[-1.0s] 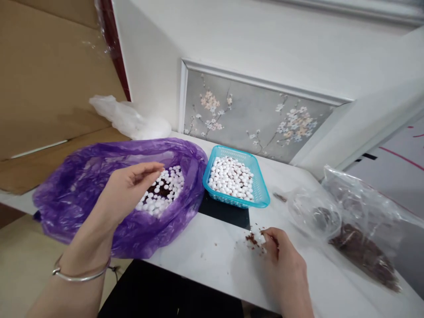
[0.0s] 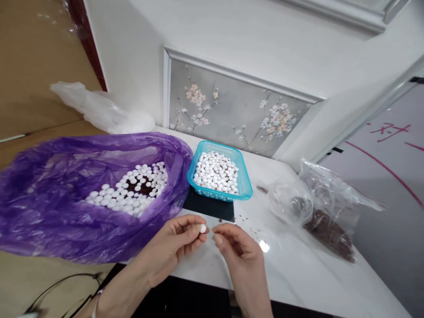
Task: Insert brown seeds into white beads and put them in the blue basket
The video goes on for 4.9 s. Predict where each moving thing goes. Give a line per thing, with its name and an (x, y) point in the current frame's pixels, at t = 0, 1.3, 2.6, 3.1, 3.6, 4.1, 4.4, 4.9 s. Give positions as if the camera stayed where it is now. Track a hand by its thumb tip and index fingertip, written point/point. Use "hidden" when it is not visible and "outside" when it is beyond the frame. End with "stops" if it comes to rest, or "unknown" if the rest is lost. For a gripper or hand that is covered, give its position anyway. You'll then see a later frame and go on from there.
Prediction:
white bead: (203, 229) (200, 235) (200, 231) (198, 232) (203, 212) (210, 207) (210, 207) (207, 213)
left hand: (204, 227)/(206, 225) (203, 229)/(205, 235) (202, 237)/(205, 228) (202, 233)/(204, 236) (207, 213)/(209, 206) (201, 181)/(206, 168) (152, 183)/(162, 182) (147, 196)/(155, 202)
right hand: (216, 235)/(213, 231) (204, 238)/(203, 247) (211, 237)/(207, 244) (208, 239)/(202, 244) (226, 222)/(220, 224) (222, 229)/(218, 230) (221, 218)/(218, 209) (213, 212)/(208, 214)

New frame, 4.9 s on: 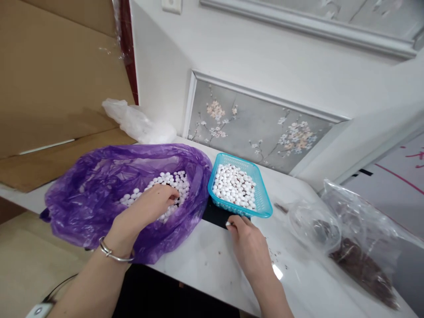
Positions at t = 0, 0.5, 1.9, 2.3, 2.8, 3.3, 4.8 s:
white bead: hidden (204, 217) (223, 244) (222, 245) (221, 241) (223, 245) hidden
left hand: (173, 200)/(179, 207) (204, 216)/(204, 212) (224, 240)/(222, 248) (224, 242)/(224, 246) (222, 235)/(224, 240) (226, 251)/(226, 243) (176, 185)/(178, 182)
right hand: (233, 224)/(228, 225) (241, 221)/(239, 226) (226, 246)/(225, 256) (226, 246)/(226, 253) (245, 244)/(241, 238) (275, 256)/(270, 255) (259, 250)/(251, 247)

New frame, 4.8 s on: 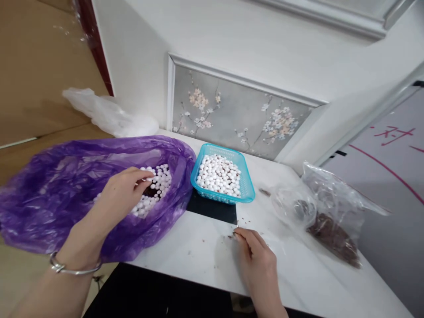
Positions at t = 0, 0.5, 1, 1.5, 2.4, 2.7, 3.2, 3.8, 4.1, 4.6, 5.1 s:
white bead: (150, 179) (209, 233) (209, 234) (209, 236) (209, 237) (207, 239) hidden hidden hidden hidden hidden
small brown seed: hidden hidden hidden hidden hidden hidden hidden (211, 254) (232, 239) (227, 235) (228, 233)
left hand: (152, 181)/(156, 178) (211, 225)/(214, 236) (210, 228)/(211, 240) (210, 230)/(210, 242) (214, 241)/(212, 233) (213, 239)/(211, 237) (220, 185)/(208, 167) (137, 196)/(144, 198) (138, 192)/(145, 192) unknown
right hand: (240, 236)/(234, 234) (220, 241)/(217, 253) (216, 239)/(213, 250) (214, 239)/(213, 245) (233, 241)/(227, 251) (232, 247)/(225, 256) (226, 251)/(220, 256) (215, 257)/(209, 263) (239, 246)/(233, 244) (237, 238)/(228, 240) (236, 239)/(229, 235)

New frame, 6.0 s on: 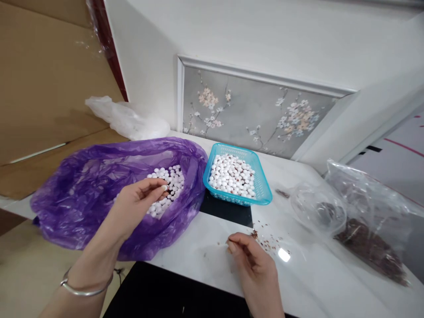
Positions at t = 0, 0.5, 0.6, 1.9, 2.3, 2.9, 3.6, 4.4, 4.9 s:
white bead: (165, 187) (170, 199) (174, 202) (195, 210) hidden hidden hidden hidden hidden
small brown seed: (227, 241) (226, 243) (225, 242) (223, 244) (223, 247) (219, 247) (231, 238) (225, 239) hidden
left hand: (168, 189)/(168, 184) (172, 196)/(174, 201) (175, 201)/(176, 200) (198, 216)/(196, 203) (234, 189)/(226, 164) (162, 201)/(171, 199) (225, 225)/(226, 235) (226, 233)/(223, 233) (227, 239)/(222, 236)
right hand: (233, 243)/(228, 244) (229, 245)/(226, 246) (228, 244)/(225, 247) (227, 245)/(223, 251) (224, 249)/(223, 251) (222, 251)/(220, 252) (237, 238)/(234, 250) (230, 240)/(227, 250) (229, 241)/(225, 249)

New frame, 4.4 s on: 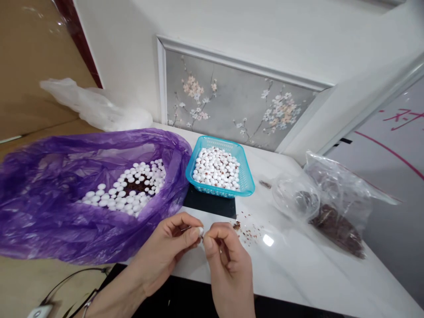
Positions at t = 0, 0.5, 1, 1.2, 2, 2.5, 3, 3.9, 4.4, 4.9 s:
white bead: (200, 231) (199, 234) (198, 234) (198, 236) (192, 225) (209, 169) hidden hidden hidden hidden
left hand: (204, 229)/(201, 230) (204, 235)/(200, 232) (202, 234)/(198, 233) (203, 237)/(198, 235) (196, 227)/(195, 219) (217, 179)/(211, 163) (144, 187)/(154, 186) (144, 197)/(149, 204) (141, 205)/(152, 206) (150, 200)/(165, 193)
right hand: (208, 236)/(205, 246) (207, 237)/(203, 246) (205, 236)/(204, 246) (206, 236)/(205, 239) (244, 229)/(241, 231) (244, 221)/(237, 224) (237, 222)/(232, 227) (218, 225)/(212, 230) (215, 227)/(210, 231) (211, 231)/(205, 234)

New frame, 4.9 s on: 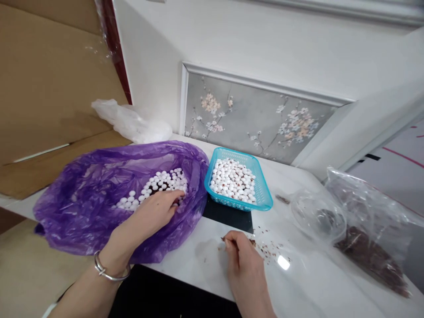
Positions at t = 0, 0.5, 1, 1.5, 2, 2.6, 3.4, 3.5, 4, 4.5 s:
white bead: hidden hidden (211, 236) (218, 241) (218, 243) (218, 236) hidden hidden hidden hidden
small brown seed: hidden hidden hidden hidden hidden hidden hidden hidden (249, 234) (235, 234)
left hand: (174, 205)/(187, 199) (179, 196)/(183, 193) (212, 229)/(214, 238) (219, 232)/(220, 244) (220, 240)/(220, 248) (218, 231)/(221, 234) (249, 191)/(240, 169) (241, 188)/(237, 165) (176, 200)/(186, 201) (182, 190)/(182, 193)
right hand: (231, 241)/(225, 244) (234, 242)/(223, 240) (229, 240)/(226, 250) (226, 242)/(225, 255) (222, 242)/(221, 254) (245, 235)/(239, 237) (255, 236)/(248, 241) (255, 237)/(248, 243) (256, 231)/(252, 238) (242, 236)/(235, 233)

